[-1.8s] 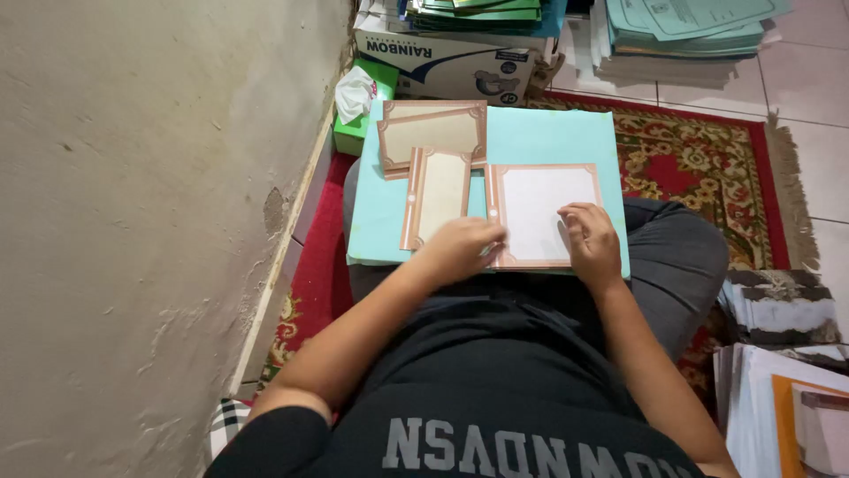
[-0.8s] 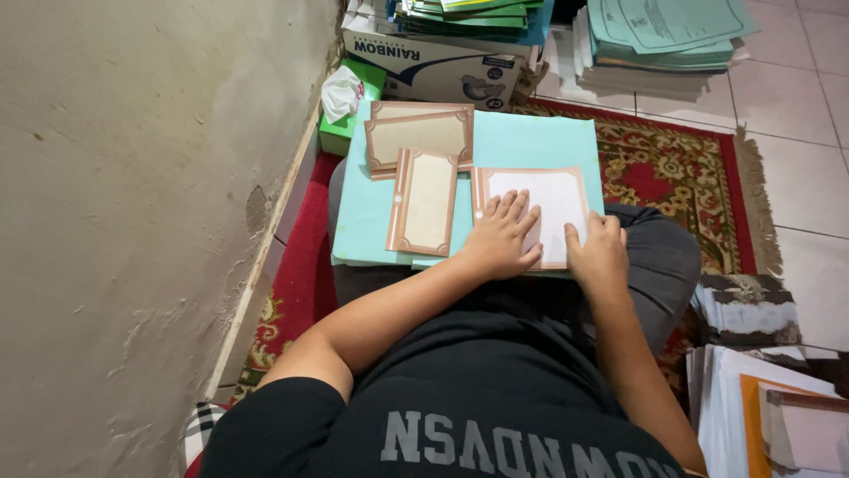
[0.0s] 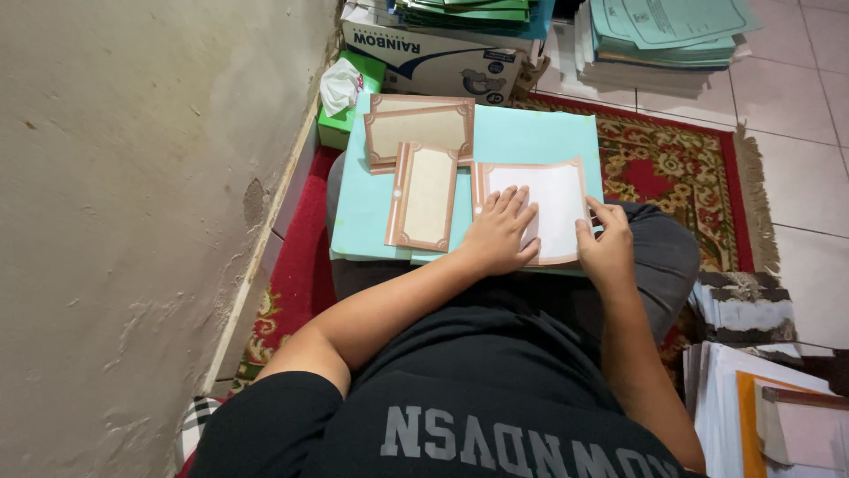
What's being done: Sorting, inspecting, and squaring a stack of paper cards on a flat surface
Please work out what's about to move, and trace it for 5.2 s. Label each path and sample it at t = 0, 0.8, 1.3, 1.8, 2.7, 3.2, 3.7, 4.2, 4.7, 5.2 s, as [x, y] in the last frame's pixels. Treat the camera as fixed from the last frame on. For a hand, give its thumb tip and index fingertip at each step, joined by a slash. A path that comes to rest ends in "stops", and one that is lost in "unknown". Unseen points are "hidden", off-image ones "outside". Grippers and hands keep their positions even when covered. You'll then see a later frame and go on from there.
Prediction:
brown-bordered paper card: [532, 212] [531, 211] [533, 210] [534, 209] [523, 204] [505, 195] [503, 213] stops
left hand: [537, 244]/[534, 207] [536, 243]/[540, 208] [535, 237]/[529, 202] [527, 241]/[529, 201] [520, 243]/[539, 210] [533, 229]/[533, 215] [526, 204]/[531, 173] [524, 200]/[522, 170] stops
right hand: [581, 222]/[587, 196] [590, 214]/[584, 199] [599, 213]/[587, 197] [571, 228]/[567, 205] [525, 277]/[518, 230] [519, 279]/[504, 232] [541, 251]/[532, 219] [539, 225]/[532, 192] [535, 216]/[524, 181] [533, 220]/[523, 184]

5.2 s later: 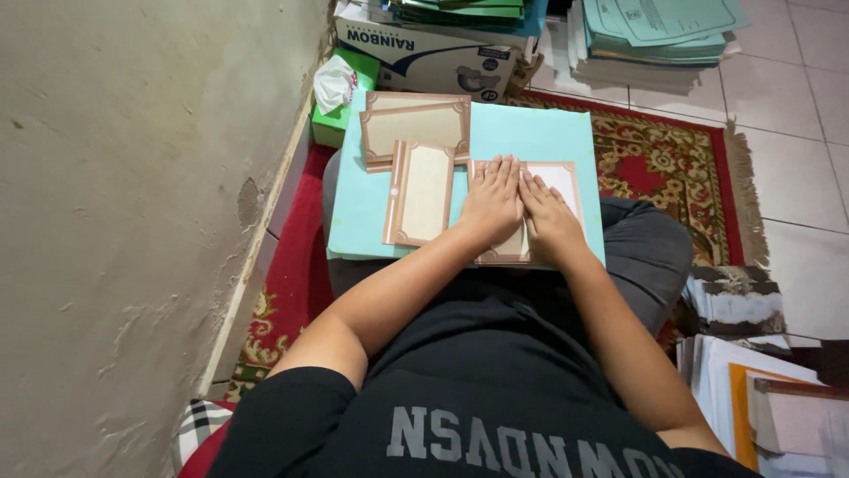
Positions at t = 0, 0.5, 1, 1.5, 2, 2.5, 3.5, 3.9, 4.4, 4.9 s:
right hand: [529, 216]/[518, 180] [533, 209]/[527, 174] [535, 233]/[528, 195] [533, 241]/[531, 206] [533, 252]/[530, 216] [529, 228]/[526, 196] [529, 233]/[519, 199] [527, 203]/[517, 172] [527, 213]/[517, 180] [526, 208]/[523, 174]

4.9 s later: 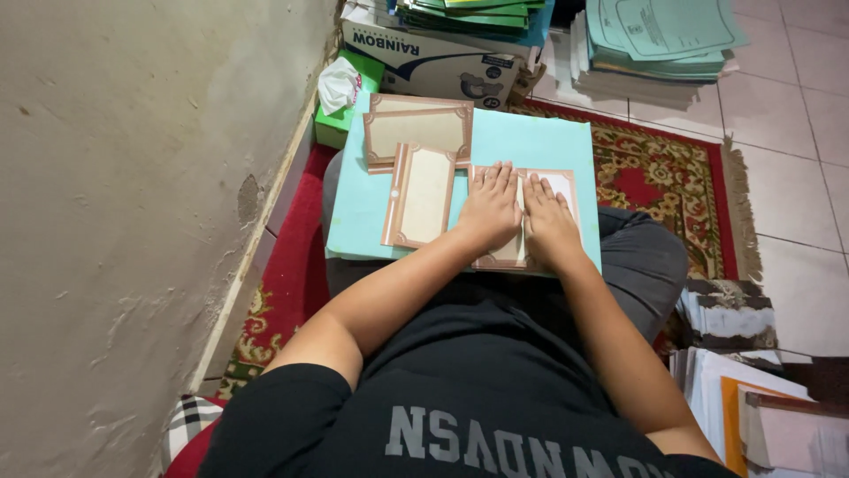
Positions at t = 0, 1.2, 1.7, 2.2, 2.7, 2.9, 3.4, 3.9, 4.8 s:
brown-bordered paper card: [496, 216] [500, 220] [497, 219] [497, 212] [481, 203] [442, 205] [427, 194] stops
left hand: [517, 205]/[516, 173] [523, 193]/[527, 166] [521, 198]/[520, 170] [520, 286]/[540, 255] [507, 244]/[494, 245] [468, 254]/[460, 256] [468, 245]/[461, 236] [550, 263]/[574, 226] [540, 238]/[545, 214]
right hand: [527, 215]/[525, 182] [535, 247]/[531, 212] [530, 222]/[531, 188] [551, 217]/[557, 183] [553, 215]/[557, 184] [552, 215]/[557, 186] [546, 212]/[550, 191] [615, 209]/[550, 191] [546, 235]/[578, 222]

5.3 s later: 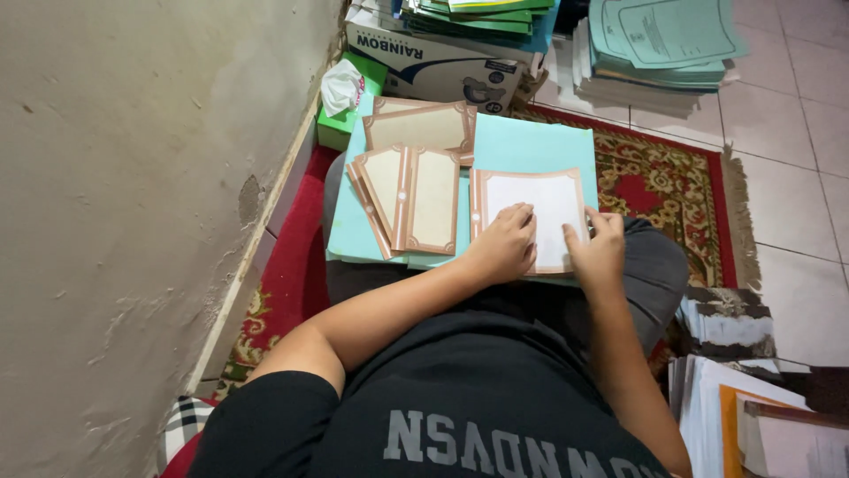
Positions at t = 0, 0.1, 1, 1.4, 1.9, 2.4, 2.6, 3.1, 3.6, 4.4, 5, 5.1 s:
brown-bordered paper card: [532, 220] [531, 220] [493, 226] [456, 228] [465, 227] [471, 224] [465, 227] [505, 224] [538, 218] [499, 216] [540, 211] [539, 213]
left hand: [534, 247]/[537, 218] [534, 247]/[537, 216] [537, 213]/[538, 216] [537, 215]/[533, 220] [539, 215]/[538, 215] [538, 210]/[537, 209] [540, 211]/[538, 210] [526, 213]/[527, 212] [527, 208]/[526, 211] [534, 207]/[533, 209] [526, 204]/[532, 208] [516, 208]/[521, 213]
right hand: [567, 228]/[587, 208] [576, 223]/[589, 204] [551, 232]/[548, 213] [544, 233]/[540, 210] [540, 230]/[538, 209] [541, 228]/[538, 207] [541, 228]/[538, 207] [569, 219]/[563, 200] [530, 234]/[541, 207] [534, 233]/[544, 213] [560, 225]/[549, 217] [567, 222]/[555, 214]

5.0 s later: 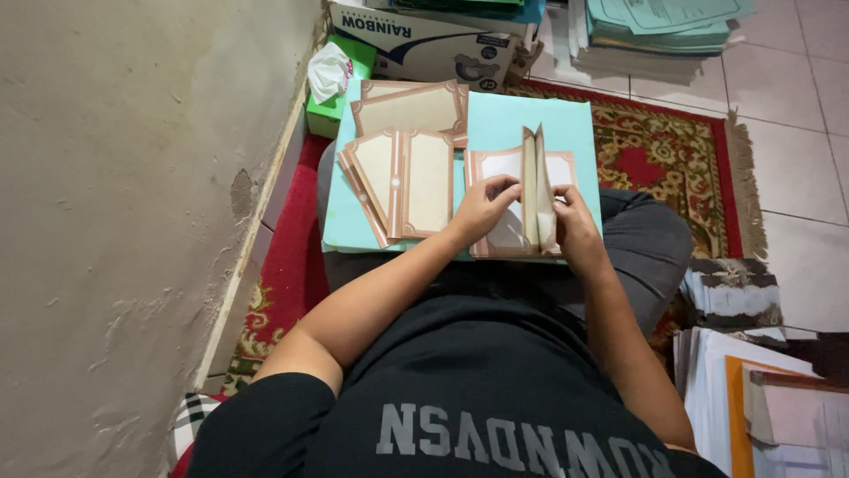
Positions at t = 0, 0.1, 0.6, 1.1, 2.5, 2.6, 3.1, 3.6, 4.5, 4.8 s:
brown-bordered paper card: [525, 198] [524, 198] [527, 200] [529, 201] [529, 202] [529, 202] [529, 202] [528, 197] [530, 195] [507, 201]
left hand: [523, 184]/[530, 187] [514, 189]/[519, 194] [519, 188]/[520, 198] [529, 228]/[532, 212] [537, 235]/[530, 192] [537, 235]/[528, 192] [534, 255]/[527, 193] [532, 252]/[529, 195] [528, 243]/[530, 196] [487, 186]/[509, 162]
right hand: [560, 204]/[548, 195] [567, 201]/[554, 193] [572, 197]/[554, 200] [578, 199]/[560, 201] [568, 201]/[557, 200] [567, 202]/[557, 200] [561, 207]/[558, 195] [565, 204]/[552, 192] [582, 208]/[528, 201] [492, 253]/[509, 223]

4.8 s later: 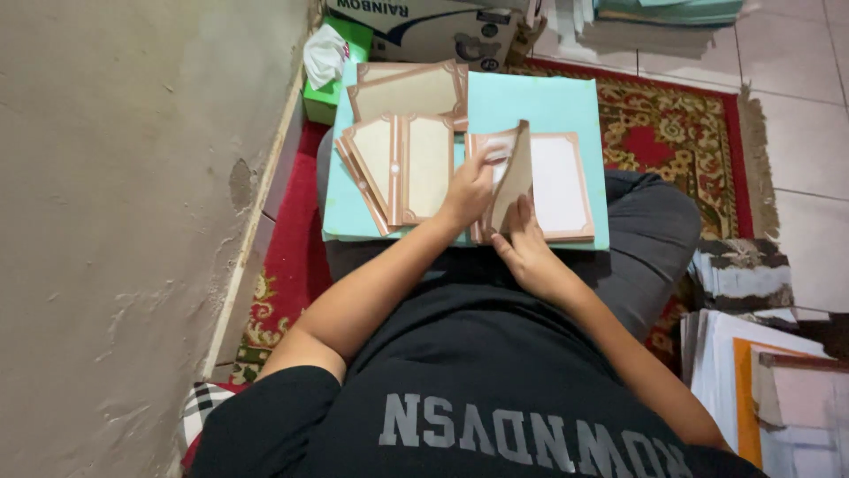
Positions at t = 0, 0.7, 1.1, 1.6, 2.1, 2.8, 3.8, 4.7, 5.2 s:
left hand: [487, 168]/[510, 143] [523, 166]/[530, 141] [522, 182]/[525, 151] [519, 179]/[521, 149] [519, 179]/[518, 146] [517, 181]/[519, 147] [515, 182]/[514, 147] [522, 172]/[522, 138] [519, 163]/[520, 134]
right hand: [493, 237]/[510, 206] [533, 235]/[531, 201] [532, 201]/[526, 166] [534, 202]/[526, 168] [536, 209]/[527, 172] [537, 228]/[533, 184] [529, 182]/[515, 146] [534, 208]/[522, 167] [528, 172]/[520, 137]

